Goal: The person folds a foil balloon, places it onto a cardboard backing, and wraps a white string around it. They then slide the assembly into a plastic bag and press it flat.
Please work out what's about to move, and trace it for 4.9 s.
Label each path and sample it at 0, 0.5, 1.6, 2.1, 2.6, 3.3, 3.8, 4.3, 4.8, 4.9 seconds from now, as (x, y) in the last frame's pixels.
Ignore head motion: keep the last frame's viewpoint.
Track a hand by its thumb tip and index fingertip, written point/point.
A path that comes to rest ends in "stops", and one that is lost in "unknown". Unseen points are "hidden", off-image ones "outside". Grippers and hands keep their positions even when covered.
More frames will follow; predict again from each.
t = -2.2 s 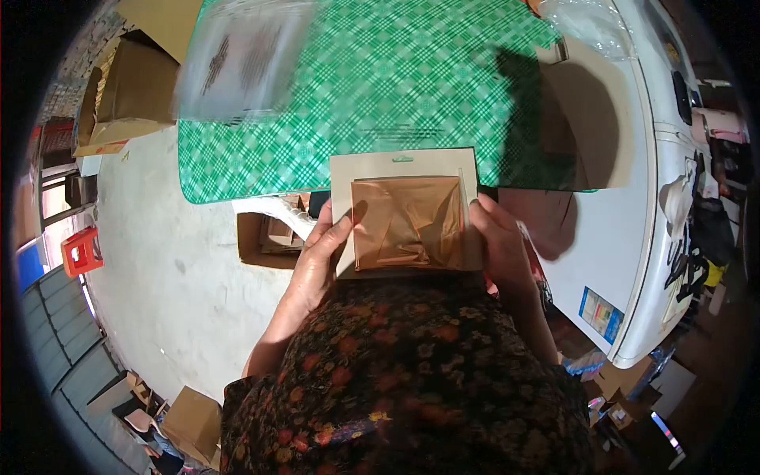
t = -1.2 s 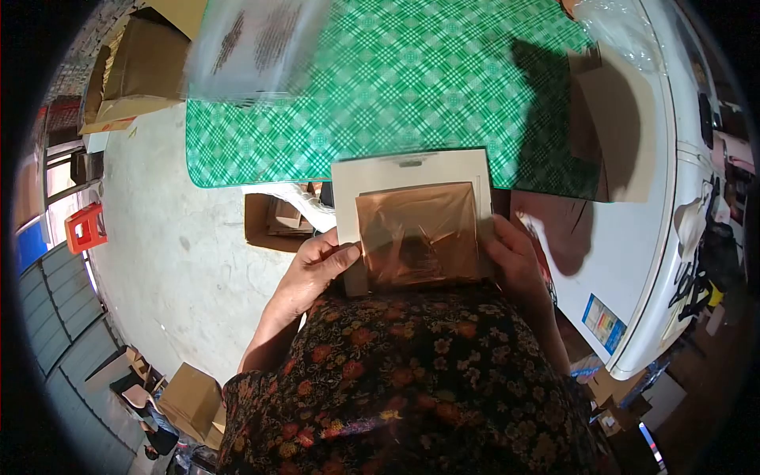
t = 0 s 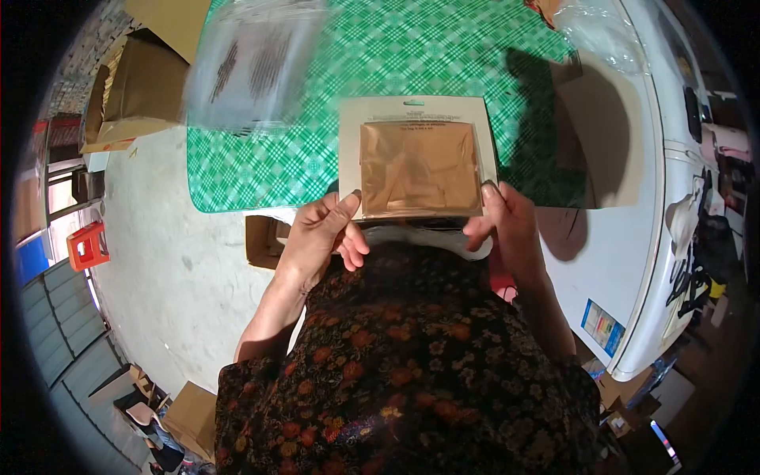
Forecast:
copper foil balloon on cardboard backing in a clear plastic bag: (417, 162) (422, 128) (413, 122) (404, 173) (403, 169) (406, 128) (412, 120) stops
left hand: (349, 195)/(360, 211) (357, 168)/(371, 184) (369, 174)/(373, 164) (370, 237)/(369, 220) (362, 225)/(367, 229) (360, 208)/(344, 194) (419, 177)/(433, 141) (425, 178)/(445, 140) (423, 171)/(445, 138) (423, 167)/(447, 135)
right hand: (484, 190)/(475, 205) (486, 174)/(471, 176) (478, 171)/(467, 185) (459, 227)/(453, 224) (457, 223)/(452, 228) (443, 219)/(443, 202) (431, 211)/(430, 190) stops

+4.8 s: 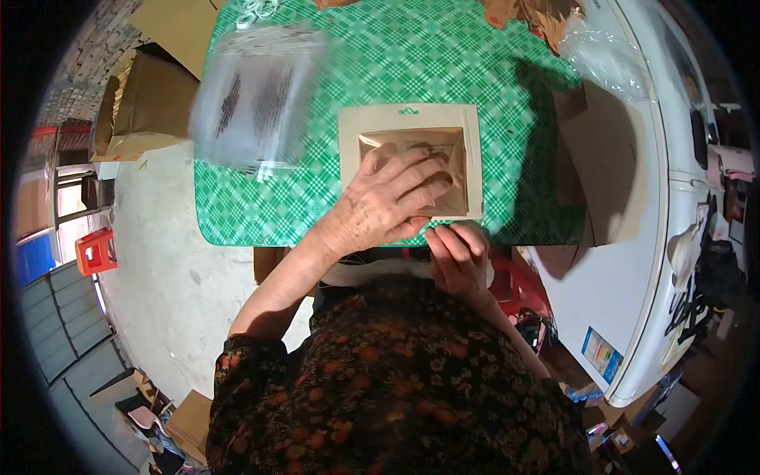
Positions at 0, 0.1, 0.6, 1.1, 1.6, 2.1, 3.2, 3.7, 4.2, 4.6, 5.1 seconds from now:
copper foil balloon on cardboard backing in a clear plastic bag: (411, 163) (411, 160) (411, 158) (411, 164) (410, 164) (412, 159) (411, 155) (409, 154) (411, 149) stops
left hand: (423, 216)/(445, 185) (423, 212)/(447, 181) (423, 210)/(444, 181) (422, 213)/(431, 161) (389, 156)/(402, 117) (388, 155)/(401, 119) (392, 132)/(404, 104) (392, 131)/(404, 102) (385, 124)/(393, 90) (372, 97)/(377, 72) (372, 96)/(377, 69)
right hand: (434, 247)/(428, 232) (434, 249)/(428, 232) (435, 248)/(430, 231) (431, 255)/(425, 239) (398, 260)/(406, 219) (399, 259)/(408, 221) (399, 246)/(415, 206) (397, 247)/(409, 204) (393, 243)/(402, 200) (394, 239)/(403, 195) (393, 239)/(403, 190)

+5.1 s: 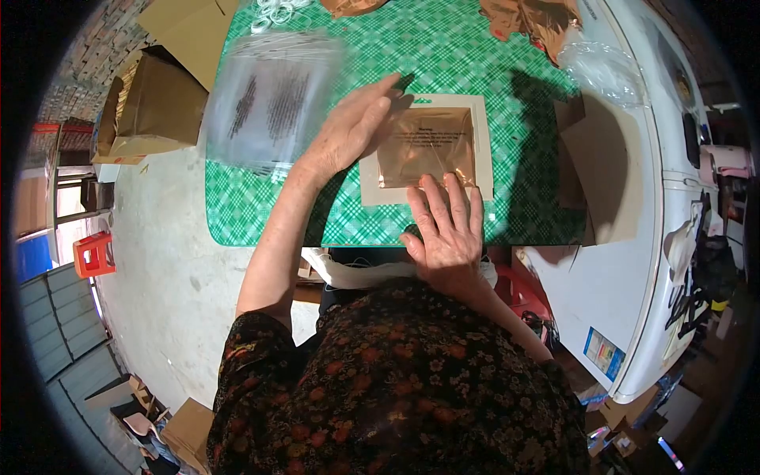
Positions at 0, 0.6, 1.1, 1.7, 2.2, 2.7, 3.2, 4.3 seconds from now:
copper foil balloon on cardboard backing in a clear plastic bag: (425, 148) (427, 147) (428, 144) (423, 147) (433, 191) (435, 191) (434, 159) hidden
left hand: (389, 101)/(391, 77) (446, 157)/(458, 124) (447, 166)/(458, 129) (448, 173)/(456, 130) (440, 210)/(447, 155) (441, 203)/(447, 155) (437, 170)/(440, 124) unknown
right hand: (405, 240)/(416, 192) (406, 237)/(417, 188) (434, 241)/(439, 216) (427, 160)/(446, 107) (429, 208)/(460, 152) (453, 207)/(472, 160) (506, 216)/(511, 184) (499, 221)/(498, 220)

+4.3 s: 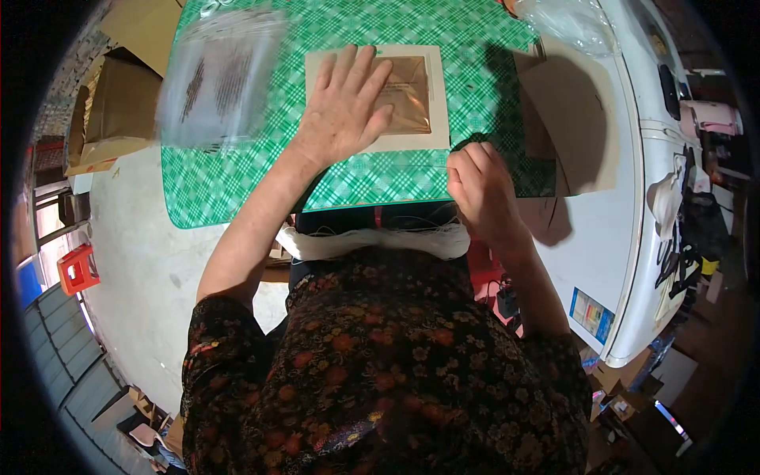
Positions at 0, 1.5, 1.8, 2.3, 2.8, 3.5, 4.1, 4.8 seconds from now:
copper foil balloon on cardboard backing in a clear plastic bag: hidden (384, 134) (383, 132) (383, 134) (382, 134) (382, 132) (383, 130) (342, 178)
right hand: (458, 172)/(456, 170) (453, 209)/(448, 189) (445, 205)/(442, 193) (452, 195)/(453, 188) (446, 175)/(457, 181) (445, 175)/(455, 167) (453, 173)/(453, 149) (428, 180)/(441, 154)

